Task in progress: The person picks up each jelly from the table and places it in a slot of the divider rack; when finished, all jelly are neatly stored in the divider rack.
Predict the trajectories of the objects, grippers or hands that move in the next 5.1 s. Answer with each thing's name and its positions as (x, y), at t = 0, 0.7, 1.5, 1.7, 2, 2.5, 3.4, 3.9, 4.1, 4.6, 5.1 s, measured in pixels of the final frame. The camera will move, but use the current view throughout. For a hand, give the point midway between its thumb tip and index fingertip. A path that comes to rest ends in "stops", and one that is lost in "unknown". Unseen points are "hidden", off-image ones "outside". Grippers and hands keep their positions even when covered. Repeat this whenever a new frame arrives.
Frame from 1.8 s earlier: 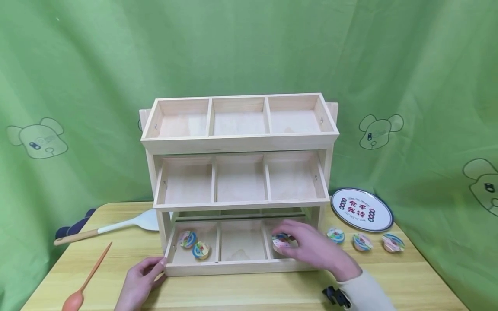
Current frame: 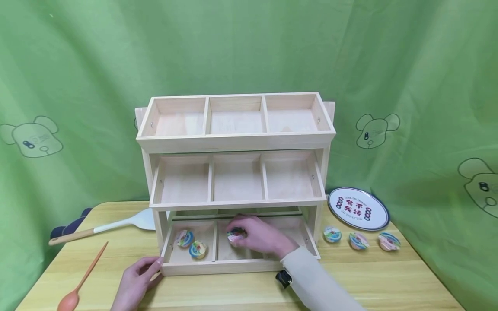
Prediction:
right hand: (241, 236) (235, 237) (237, 234) (240, 233) (248, 234) (259, 239) (272, 246) (281, 250) (285, 250) (297, 251) (312, 249)

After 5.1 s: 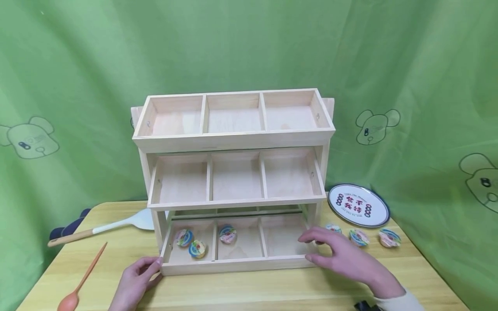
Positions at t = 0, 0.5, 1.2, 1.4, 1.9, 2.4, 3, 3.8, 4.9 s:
colorful jelly cup: (359, 237) (359, 237) (359, 237) (359, 237) (358, 238) (356, 238) (347, 244) (322, 246) (282, 244)
right hand: (312, 247) (327, 242) (349, 231) (355, 231) (361, 234) (360, 234) (351, 242) (328, 244) (287, 241)

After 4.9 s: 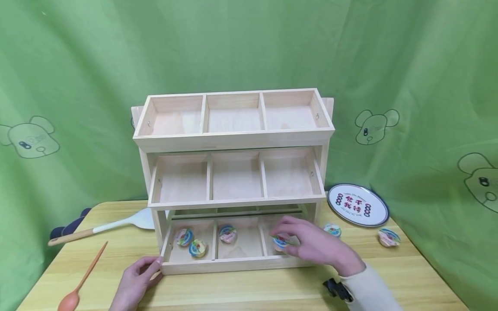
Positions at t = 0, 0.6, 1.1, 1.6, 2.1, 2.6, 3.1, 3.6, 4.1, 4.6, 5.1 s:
colorful jelly cup: (282, 243) (258, 242) (250, 246) stops
right hand: (287, 240) (264, 241) (256, 246) (254, 246) (254, 248) (255, 245) (264, 241) (274, 244) (291, 245) (301, 247) (312, 249)

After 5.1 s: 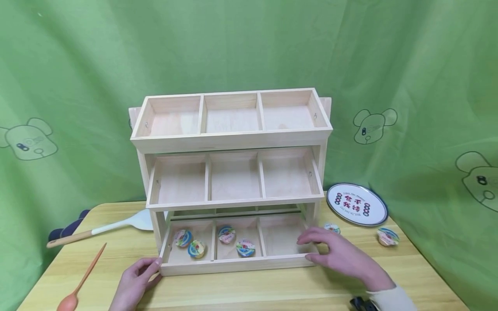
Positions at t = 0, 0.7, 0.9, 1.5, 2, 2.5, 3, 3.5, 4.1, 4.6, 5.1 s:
colorful jelly cup: (331, 229) (331, 229) (331, 229) (331, 229) (331, 232) (331, 232) (334, 237) (337, 239) (338, 240) (334, 242) (324, 240)
right hand: (311, 249) (331, 239) (333, 237) (333, 230) (333, 230) (335, 230) (337, 234) (339, 237) (340, 238) (337, 239) (327, 238)

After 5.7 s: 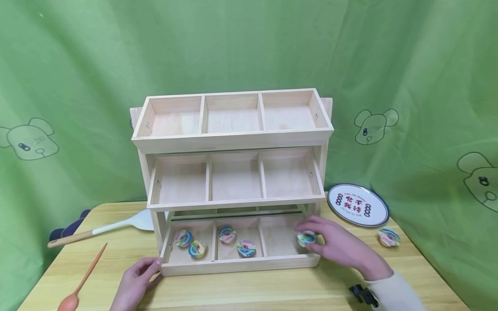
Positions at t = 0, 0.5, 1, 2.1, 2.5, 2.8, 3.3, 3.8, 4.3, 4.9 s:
colorful jelly cup: (307, 238) (294, 238) (286, 236) (272, 232) stops
right hand: (311, 236) (299, 237) (291, 235) (279, 233) (280, 231) (284, 231) (290, 234) (296, 239) (311, 240) (332, 239)

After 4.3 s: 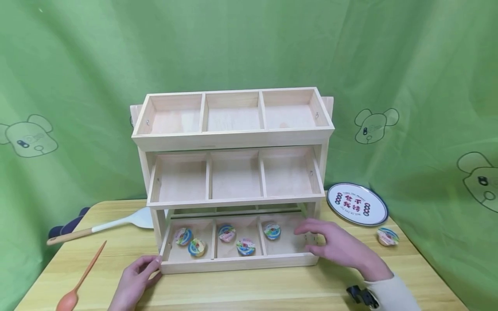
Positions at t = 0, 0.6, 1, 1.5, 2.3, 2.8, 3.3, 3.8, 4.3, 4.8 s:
colorful jelly cup: (387, 237) (387, 237) (387, 237) (387, 237) (387, 237) (388, 236) (391, 238) (384, 237) (376, 237) (369, 240)
right hand: (310, 239) (331, 238) (345, 235) (368, 232) (388, 231) (388, 233) (390, 233) (384, 232) (376, 235) (370, 237)

